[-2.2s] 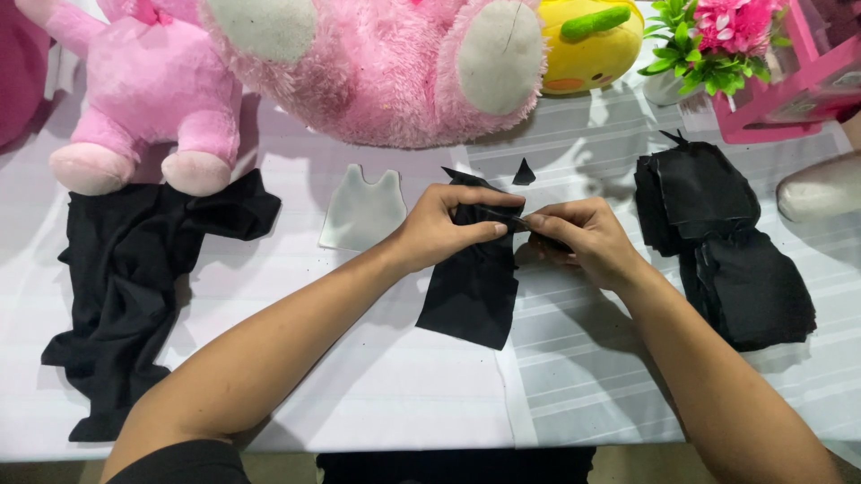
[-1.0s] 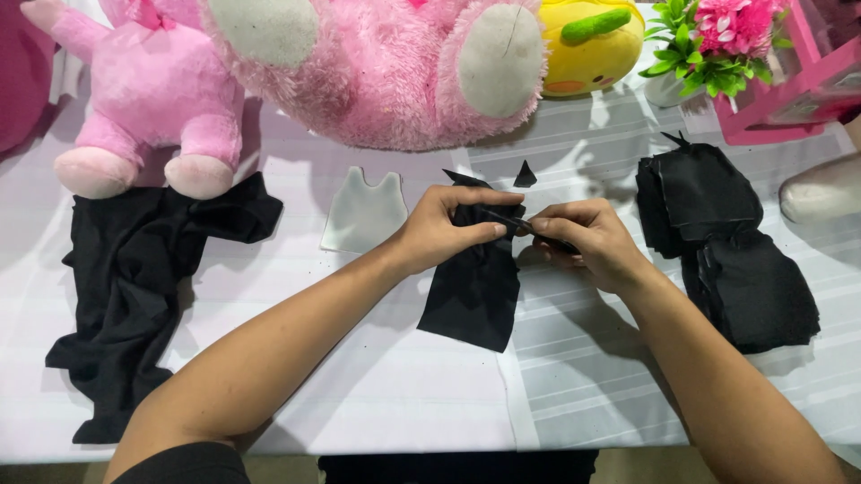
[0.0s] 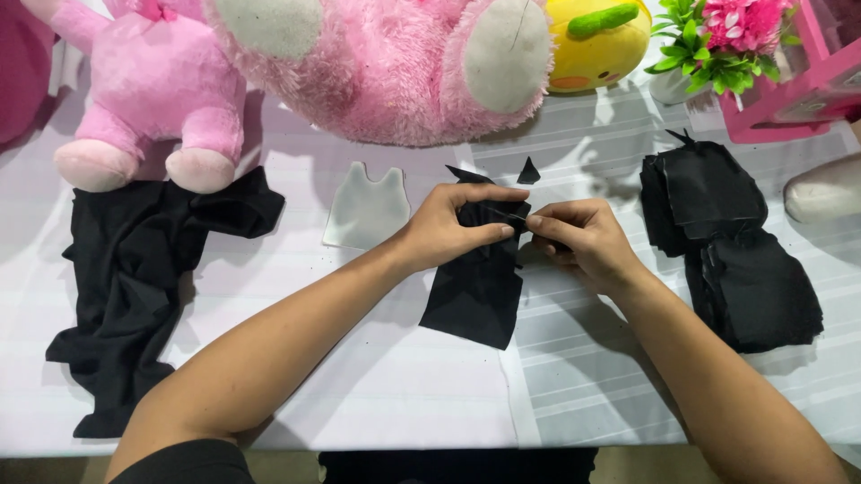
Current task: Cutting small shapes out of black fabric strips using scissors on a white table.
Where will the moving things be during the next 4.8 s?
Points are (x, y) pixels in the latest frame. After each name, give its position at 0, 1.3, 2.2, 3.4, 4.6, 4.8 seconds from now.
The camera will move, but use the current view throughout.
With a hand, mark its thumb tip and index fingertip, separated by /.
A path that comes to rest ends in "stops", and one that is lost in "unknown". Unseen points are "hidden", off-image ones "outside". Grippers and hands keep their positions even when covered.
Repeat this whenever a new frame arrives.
small black thread snips: (525, 223) (523, 224) (519, 227) (517, 228) (555, 208) (564, 204)
left hand: (511, 229)/(526, 187) (514, 235)/(529, 191) (513, 240)/(528, 191) (515, 246)/(531, 195) (517, 248)/(531, 180) (520, 236)/(531, 177)
right hand: (530, 219)/(523, 231) (526, 223)/(521, 235) (522, 225)/(521, 240) (516, 225)/(518, 243) (529, 212)/(534, 226) (539, 206)/(539, 213)

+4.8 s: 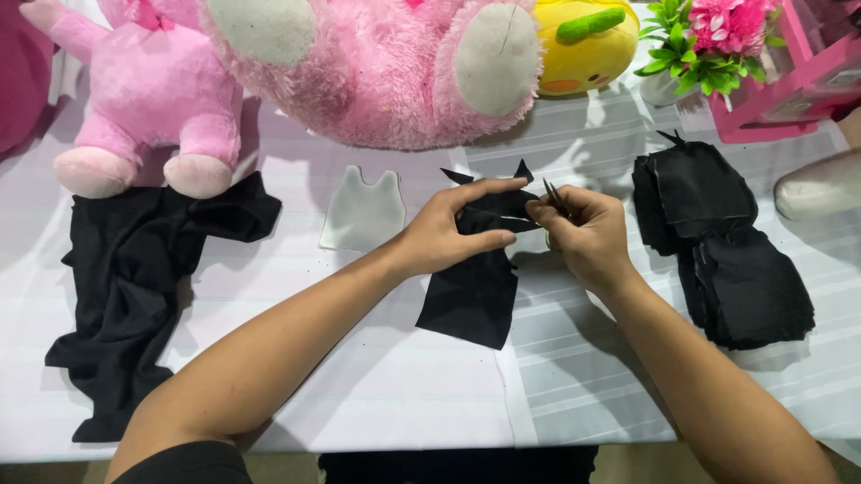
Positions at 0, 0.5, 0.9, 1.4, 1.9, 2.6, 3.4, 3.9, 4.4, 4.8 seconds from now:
small black thread snips: (558, 204) (572, 191) (575, 183) (541, 221) (535, 221) (529, 223) (524, 222) (517, 223) stops
left hand: (514, 236)/(525, 177) (494, 195)/(511, 169) (493, 202)/(512, 182) (499, 209)/(510, 179) (505, 218)/(516, 185) (503, 225)/(517, 188) (503, 228)/(517, 188) (500, 232)/(517, 192) (495, 226)/(513, 194) (499, 222)/(514, 183)
right hand: (533, 206)/(534, 213) (548, 190)/(547, 201) (558, 182)/(553, 190) (542, 210)/(528, 223) (531, 207)/(521, 222) (525, 213)/(520, 227) (523, 215)/(517, 228) (516, 220)/(521, 242) stops

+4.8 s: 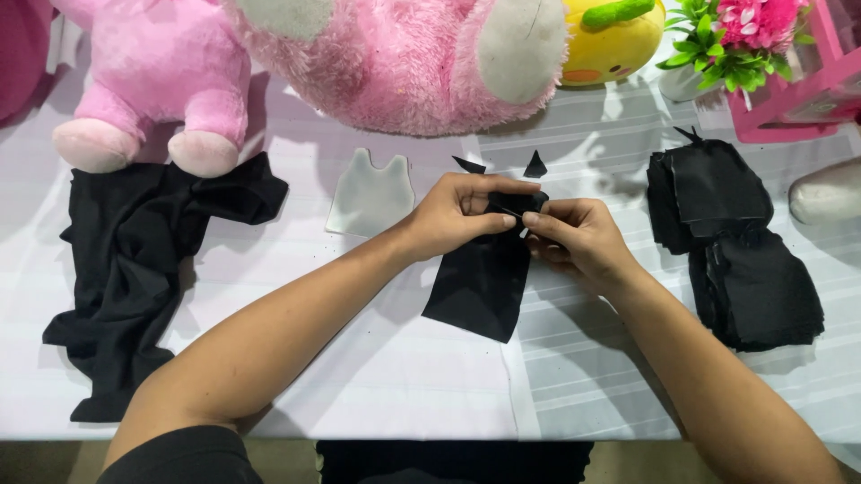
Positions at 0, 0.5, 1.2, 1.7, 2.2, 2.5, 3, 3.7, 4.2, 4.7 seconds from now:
small black thread snips: (526, 221) (559, 222) (551, 222) (557, 219) (545, 213) (550, 219) (530, 217) stops
left hand: (511, 214)/(530, 174) (499, 194)/(509, 186) (505, 196)/(513, 184) (510, 211)/(519, 185) (508, 219)/(524, 193) (506, 218)/(525, 188) (508, 220)/(528, 194) (511, 224)/(529, 193) stops
right hand: (525, 215)/(530, 236) (545, 226)/(548, 224) (533, 227)/(539, 226) (559, 209)/(539, 212) (552, 206)/(540, 225) (553, 211)/(542, 226) (531, 213)/(522, 229) (531, 211)/(529, 230) (528, 213)/(528, 234) (524, 216)/(530, 241)

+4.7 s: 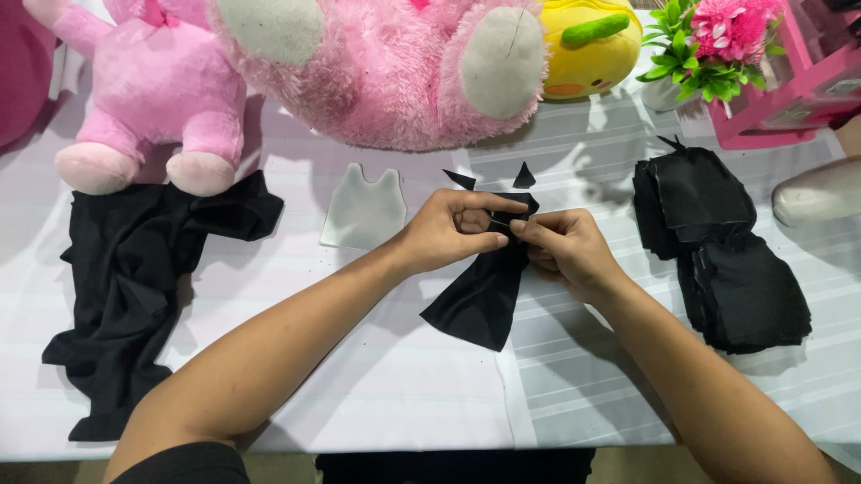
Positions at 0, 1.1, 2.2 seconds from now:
small black thread snips: (514, 227) (538, 224) (606, 196)
left hand: (502, 238)/(519, 203) (504, 217)/(523, 204) (504, 221)/(513, 199)
right hand: (514, 226)/(521, 251) (518, 237)/(523, 201) (582, 182)/(575, 192)

